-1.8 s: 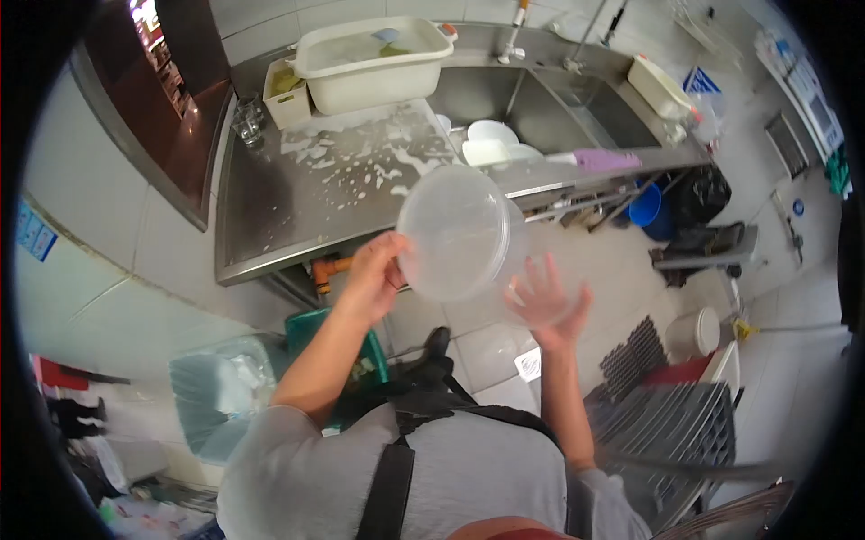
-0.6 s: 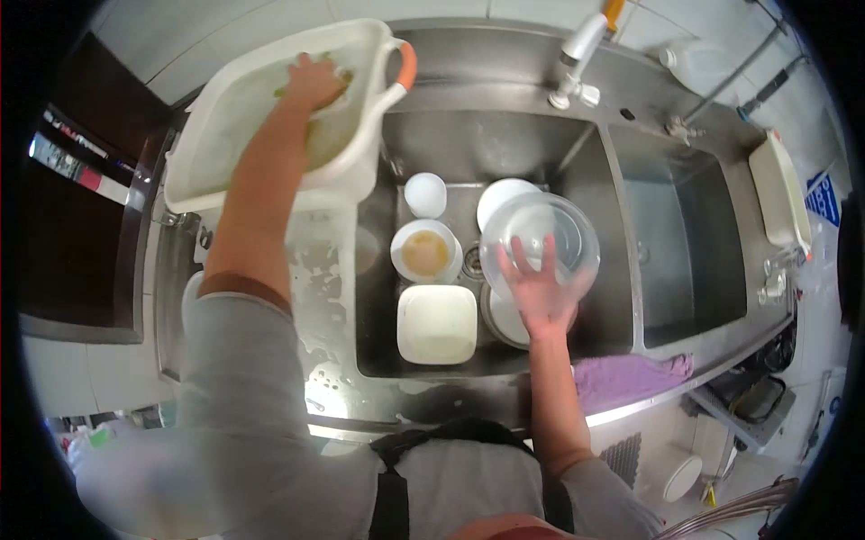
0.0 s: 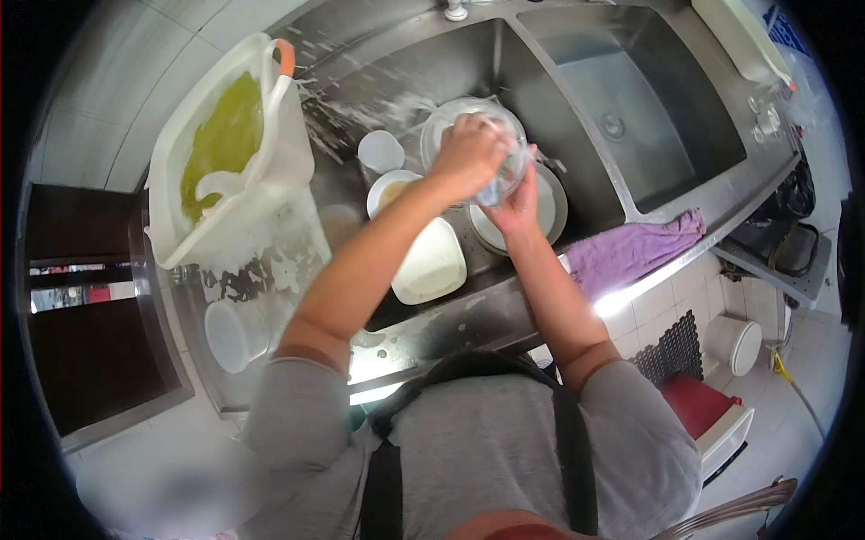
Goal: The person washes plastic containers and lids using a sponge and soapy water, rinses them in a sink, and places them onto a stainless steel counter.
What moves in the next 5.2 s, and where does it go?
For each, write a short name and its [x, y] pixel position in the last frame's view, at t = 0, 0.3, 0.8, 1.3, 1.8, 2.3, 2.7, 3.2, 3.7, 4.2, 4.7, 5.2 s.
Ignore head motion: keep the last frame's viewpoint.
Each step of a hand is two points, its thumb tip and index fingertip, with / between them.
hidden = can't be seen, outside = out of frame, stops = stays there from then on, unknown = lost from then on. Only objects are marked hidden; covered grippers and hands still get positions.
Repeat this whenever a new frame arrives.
wide clear plastic container: [484, 154] [481, 158] [473, 142] [481, 152] [458, 128] [474, 155] [473, 147] [469, 146] [468, 147] [467, 165] [455, 190] [461, 187]
blue-green sponge: [497, 140] [508, 187] [503, 188] [499, 189] [503, 194] [507, 199] [502, 197] [494, 196] [486, 194] [488, 209] [491, 201] [493, 190]
left hand: [500, 135]/[492, 122] [513, 184]/[510, 169] [505, 156]/[497, 154] [497, 176]/[492, 157] [501, 147]/[497, 149] [514, 172]/[507, 153] [498, 174]/[489, 161] [504, 154]/[492, 142] [489, 192]/[505, 162] [484, 211]/[494, 200] [494, 202]/[492, 184] [504, 194]/[505, 180]
right hand: [536, 148]/[495, 143] [537, 155]/[502, 160] [523, 150]/[493, 146] [537, 149]/[496, 145] [527, 141]/[494, 141] [521, 149]/[502, 149] [525, 147]/[493, 146] [515, 152]/[494, 149] [482, 163]/[508, 141] [485, 159]/[514, 127] [485, 157]/[471, 153] [519, 144]/[478, 152]

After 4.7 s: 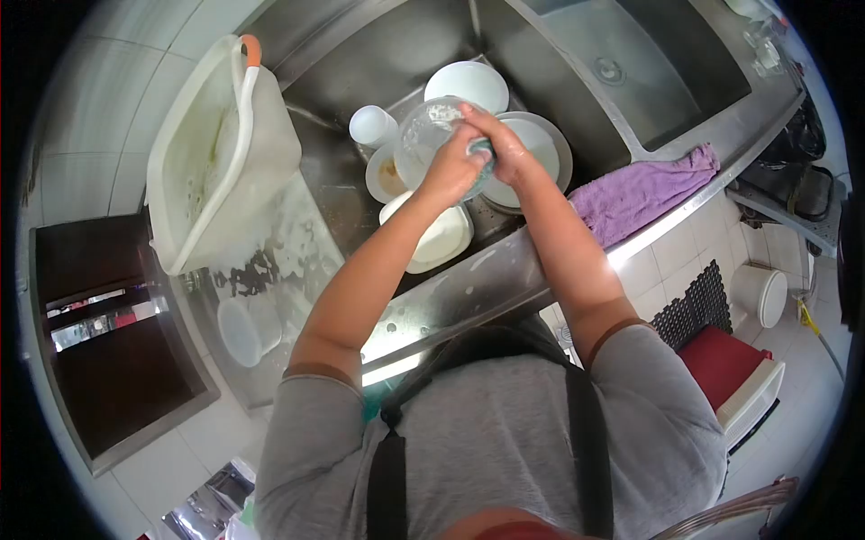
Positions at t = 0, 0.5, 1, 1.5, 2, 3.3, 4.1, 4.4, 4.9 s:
wide clear plastic container: [441, 146] [446, 142] [418, 128] [414, 134] [442, 139] [415, 142] [456, 110] [442, 124] [441, 106]
blue-green sponge: [480, 151] [479, 139] [441, 114] [431, 133] hidden [417, 119] [462, 115] [435, 81] [414, 151]
left hand: [483, 152]/[479, 135] [493, 143]/[492, 129] [432, 83]/[434, 83] [423, 91]/[430, 97] [465, 134]/[470, 120] [431, 117]/[415, 97] [458, 107]/[452, 84] [451, 81]/[450, 69] [384, 101]/[411, 93]
right hand: [464, 106]/[454, 107] [498, 86]/[460, 104] [444, 126]/[453, 97] [446, 129]/[451, 106] [466, 104]/[463, 92] [437, 142]/[427, 131] [490, 96]/[480, 89] [468, 112]/[456, 102] [481, 107]/[453, 102]

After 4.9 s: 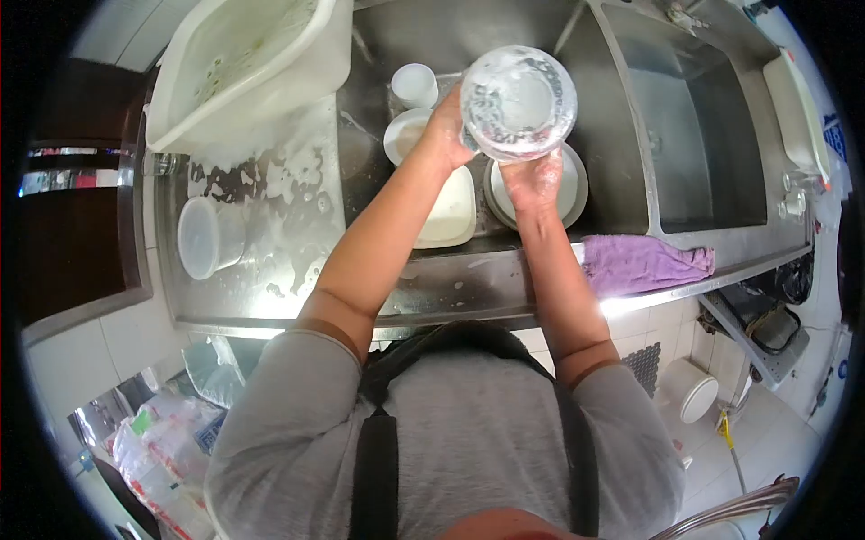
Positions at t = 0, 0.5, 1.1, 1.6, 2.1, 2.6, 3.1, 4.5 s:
wide clear plastic container: [518, 104] [284, 167] [251, 216] [240, 205] [266, 192] [273, 191] [257, 217] [236, 187]
blue-green sponge: [472, 132] [305, 210] [269, 195] [282, 188] [269, 179] [270, 204] [249, 191] [172, 232]
left hand: [471, 72]/[498, 77] [319, 198]/[307, 187] [267, 190]/[273, 175] [282, 201]/[275, 174] [272, 186]/[269, 161] [267, 211]/[267, 191] [255, 201]/[258, 185] [189, 234]/[174, 212]
right hand: [556, 125]/[529, 107] [285, 187]/[287, 117] [240, 225]/[221, 198] [266, 256]/[254, 192] [241, 174]/[261, 140] [244, 160]/[259, 143] [234, 184]/[244, 178] [243, 157]/[287, 129]

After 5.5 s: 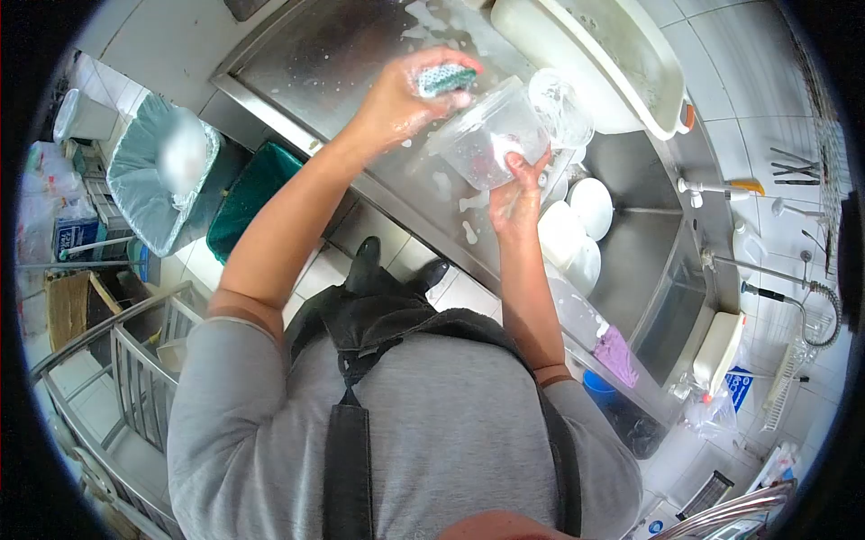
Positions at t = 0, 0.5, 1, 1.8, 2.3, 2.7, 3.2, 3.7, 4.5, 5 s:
tall clear plastic container: [492, 135] [482, 143] [454, 88] [433, 48] stops
round clear plastic lid: [473, 115] [461, 126] [394, 36] [447, 158] [447, 154] [447, 149] [462, 156] [485, 167] [538, 139] [528, 143]
blue-green sponge: [445, 80] [439, 96] [381, 25] [482, 151] [438, 118] [428, 119] [474, 105] [518, 132] [483, 148] [545, 162]
left hand: [472, 104]/[477, 76] [451, 129]/[467, 97] [375, 12]/outside [493, 177]/[516, 145] [452, 160]/[477, 128] [434, 152]/[452, 129] [464, 110]/[486, 96] [515, 141]/[532, 120] [490, 112]/[491, 110] [556, 155]/[564, 121]
right hand: [508, 159]/[542, 131] [490, 171]/[539, 131] [505, 144]/[506, 126] [512, 148]/[503, 140] [497, 156]/[494, 142] [492, 152]/[491, 136] [489, 161]/[488, 130] [516, 166]/[507, 140] [562, 162]/[573, 147] [582, 168]/[564, 130]

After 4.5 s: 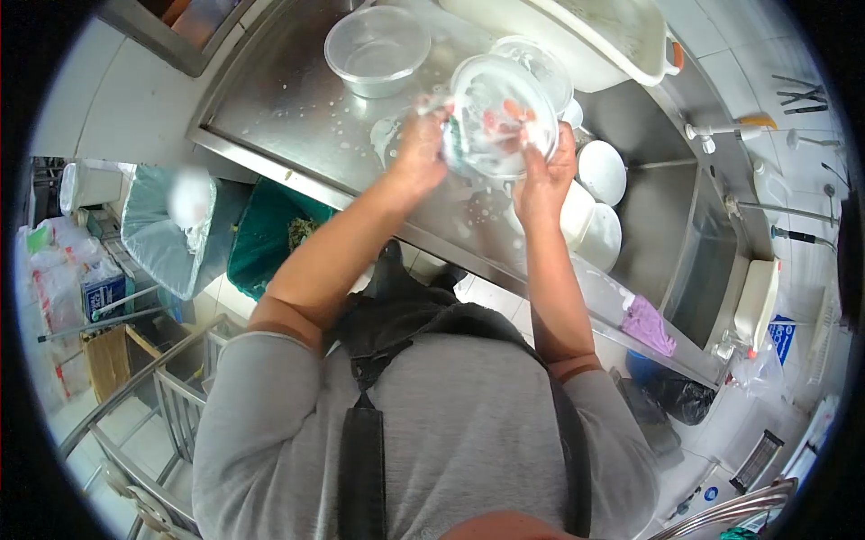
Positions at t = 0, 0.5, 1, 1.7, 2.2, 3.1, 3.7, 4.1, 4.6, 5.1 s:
round clear plastic lid: [503, 116] [491, 124] [503, 154] [441, 143] [448, 144] [456, 141] [455, 139] [449, 142] [449, 140] [463, 129]
blue-green sponge: [450, 139] [505, 142] [467, 147] [446, 147] [441, 104] [413, 107] [434, 93] [423, 149] [409, 119] [441, 103]
left hand: [447, 100]/[450, 98] [516, 131]/[515, 92] [457, 183]/[496, 165] [448, 185]/[468, 137] [459, 146]/[473, 99] [433, 133]/[445, 112] [440, 125]/[459, 106] [415, 181]/[446, 176] [422, 135]/[421, 120] [460, 126]/[463, 103]
right hand: [529, 137]/[538, 117] [549, 140]/[525, 100] [557, 133]/[518, 122] [473, 160]/[482, 140] [481, 164]/[489, 137] [492, 163]/[493, 140] [489, 163]/[490, 135] [491, 157]/[492, 133] [487, 156]/[493, 140] [495, 153]/[496, 135]

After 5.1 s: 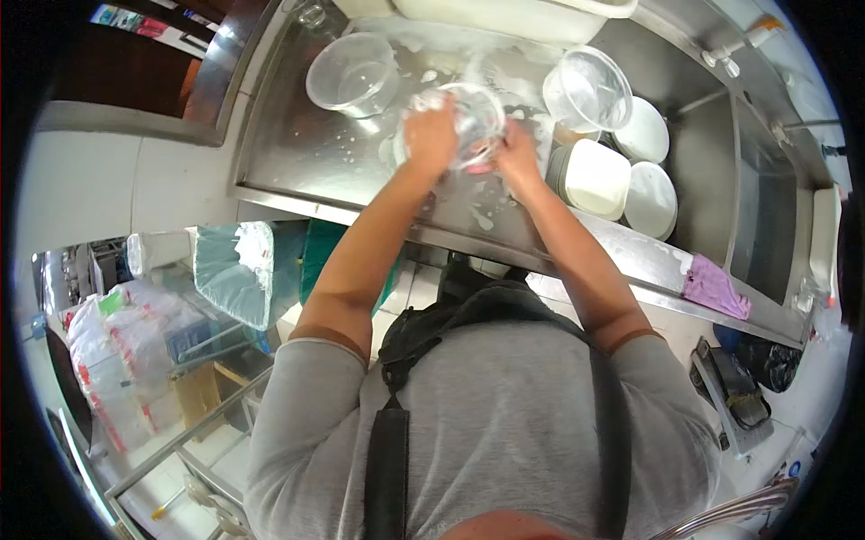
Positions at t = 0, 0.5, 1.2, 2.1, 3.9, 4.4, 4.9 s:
wide clear plastic container: [587, 92] [587, 92] [587, 92] [617, 84] [496, 59] stops
round clear plastic lid: [459, 126] [465, 140] [497, 124] [498, 162] stops
blue-green sponge: [431, 108] [491, 146] [494, 130] [498, 105] [483, 151] [436, 125] hidden
left hand: [456, 123]/[452, 101] [490, 168]/[505, 134] [512, 165]/[523, 128] [512, 112]/[505, 81] [504, 165]/[496, 135] [459, 131]/[443, 97] [514, 11]/outside
right hand: [495, 139]/[494, 122] [510, 149]/[500, 129] [538, 105]/[516, 100] [640, 98]/[638, 96] unknown

